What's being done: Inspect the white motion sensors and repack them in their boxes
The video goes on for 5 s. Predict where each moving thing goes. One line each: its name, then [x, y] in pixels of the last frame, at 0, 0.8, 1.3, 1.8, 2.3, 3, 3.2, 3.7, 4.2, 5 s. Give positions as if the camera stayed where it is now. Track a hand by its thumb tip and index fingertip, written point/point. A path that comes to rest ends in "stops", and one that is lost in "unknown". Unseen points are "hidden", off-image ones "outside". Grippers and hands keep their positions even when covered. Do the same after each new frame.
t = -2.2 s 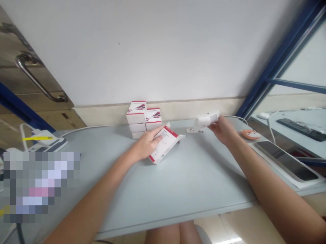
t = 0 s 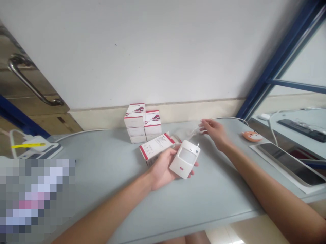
white motion sensor: [185, 159] [180, 154] [188, 160] [188, 164] [185, 163] [185, 161] [184, 160] [181, 154] [179, 151] [179, 151]
left hand: [180, 151]/[192, 151] [174, 148]/[186, 145] [180, 151]/[195, 160] [184, 157]/[194, 162] [182, 155]/[194, 164] [179, 153]/[191, 160] [178, 154]/[190, 160] [175, 150]/[185, 149] [175, 149]/[181, 143] [176, 149]/[176, 139]
right hand: [202, 120]/[201, 122] [188, 131]/[190, 142] [209, 112]/[207, 121] [237, 104]/[233, 113] [219, 115]/[221, 114] [221, 115]/[224, 115] [216, 117]/[221, 116] [192, 134]/[194, 135] [190, 130]/[185, 130] [191, 130]/[191, 130]

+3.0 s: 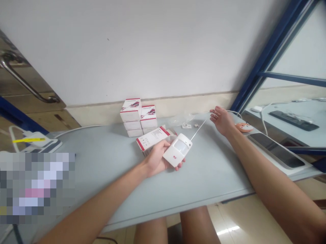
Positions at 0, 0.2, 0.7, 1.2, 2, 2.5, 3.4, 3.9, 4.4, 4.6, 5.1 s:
white motion sensor: [178, 150] [177, 150] [174, 145] [173, 142] [173, 142] [173, 142] [173, 140] [171, 139] [171, 141] [169, 138] [171, 138]
clear plastic bag: [181, 121] [181, 121] [181, 121] [181, 121] [181, 121] [180, 122] [177, 113] [177, 112] [177, 113] [179, 111] [172, 114]
left hand: [173, 144]/[184, 150] [172, 145]/[183, 150] [169, 141]/[179, 140] [168, 140]/[175, 135] [169, 140]/[170, 132] [170, 140]/[171, 131] [167, 138]/[165, 125] [165, 136]/[166, 127] [167, 137]/[167, 129] [165, 135]/[166, 127] [163, 137]/[166, 132]
right hand: [213, 108]/[217, 108] [208, 110]/[213, 109] [185, 126]/[187, 127] [183, 123]/[179, 123] [185, 123]/[185, 123] [188, 121]/[187, 122] [184, 125]/[182, 125] [182, 128]/[181, 128] [181, 131]/[179, 131] [181, 131]/[179, 131] unknown

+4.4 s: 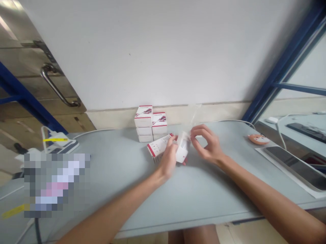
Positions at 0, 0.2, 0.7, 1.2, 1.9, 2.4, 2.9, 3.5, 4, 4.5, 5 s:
white motion sensor: [182, 148] [181, 145] [183, 145] [186, 154] [191, 147] [192, 145] [193, 145] [192, 145] [190, 146] [179, 138] [172, 135]
clear plastic bag: [191, 121] [193, 119] [185, 122] [187, 128] [191, 139] [192, 137] [195, 141] [194, 143] [192, 144] [179, 136] [171, 133]
left hand: [178, 144]/[178, 136] [177, 141]/[177, 134] [175, 143]/[177, 139] [180, 143]/[183, 145] [185, 146]/[185, 137] [194, 158]/[191, 142] [188, 151]/[187, 141] [190, 155]/[189, 144] [196, 154]/[189, 140] [177, 132]/[178, 131] [172, 130]/[170, 127]

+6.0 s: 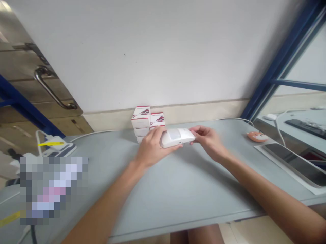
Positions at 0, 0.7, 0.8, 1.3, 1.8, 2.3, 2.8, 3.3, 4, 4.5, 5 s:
red and white sensor box: [148, 147] [148, 147] [148, 147] [148, 147] [160, 144] [170, 142] [176, 141] stops
white motion sensor: [178, 137] [181, 139] [181, 138] [182, 130] [178, 139] [188, 129] [187, 125] [186, 124] [186, 124] [186, 124] [181, 129]
clear plastic bag: [178, 137] [180, 139] [179, 139] [181, 130] [178, 139] [187, 129] [188, 123] [188, 122] [187, 122] [187, 123] [182, 129]
left hand: [179, 146]/[169, 132] [174, 131]/[175, 128] [170, 129]/[178, 128] [172, 127]/[177, 142] [168, 126]/[161, 149] [176, 144]/[171, 135] [180, 149]/[176, 131] [180, 147]/[174, 131] [180, 147]/[174, 130] [180, 146]/[173, 131] [181, 149]/[173, 129]
right hand: [189, 131]/[189, 135] [191, 131]/[193, 130] [193, 131]/[195, 122] [195, 128]/[200, 119] [187, 148]/[182, 126] [188, 132]/[188, 121] [191, 138]/[186, 126] [194, 136]/[184, 122] [197, 139]/[179, 130] [190, 133]/[194, 113] [195, 148]/[180, 134]

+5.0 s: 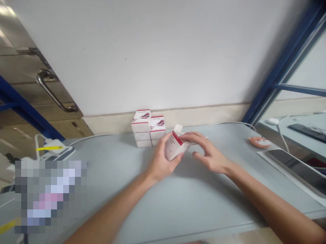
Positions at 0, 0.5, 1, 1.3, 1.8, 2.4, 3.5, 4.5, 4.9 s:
white motion sensor: [182, 135] [176, 140] [170, 138] [171, 140] hidden hidden hidden hidden hidden
clear plastic bag: [182, 134] [176, 140] [170, 138] [171, 140] hidden hidden hidden hidden hidden
white mounting bracket: hidden hidden [195, 138] [196, 134] [173, 137] [171, 139] [170, 138] hidden hidden
left hand: [182, 155]/[173, 134] [181, 153]/[164, 128] [176, 147]/[156, 125] [179, 147]/[159, 127] [180, 149]/[161, 131] [180, 149]/[159, 131] [180, 148]/[161, 131] [179, 149]/[172, 136] [172, 143]/[163, 135]
right hand: [196, 154]/[181, 140] [201, 144]/[191, 129] [200, 140]/[199, 133] [195, 136]/[194, 134] [176, 137]/[170, 140] [203, 132]/[205, 130] [182, 144]/[178, 136] [183, 141]/[181, 141] [176, 153]/[174, 130]

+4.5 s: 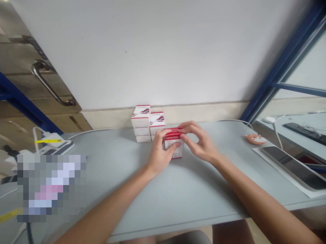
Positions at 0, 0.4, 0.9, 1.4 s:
red and white sensor box: [173, 143] [169, 140] [162, 122] [156, 111]
left hand: [178, 144]/[172, 131] [171, 138]/[163, 130] [145, 120]/[143, 114] [137, 123]/[137, 120]
right hand: [183, 137]/[181, 136] [175, 148]/[174, 126] [176, 141]/[177, 124] [163, 125]/[151, 120]

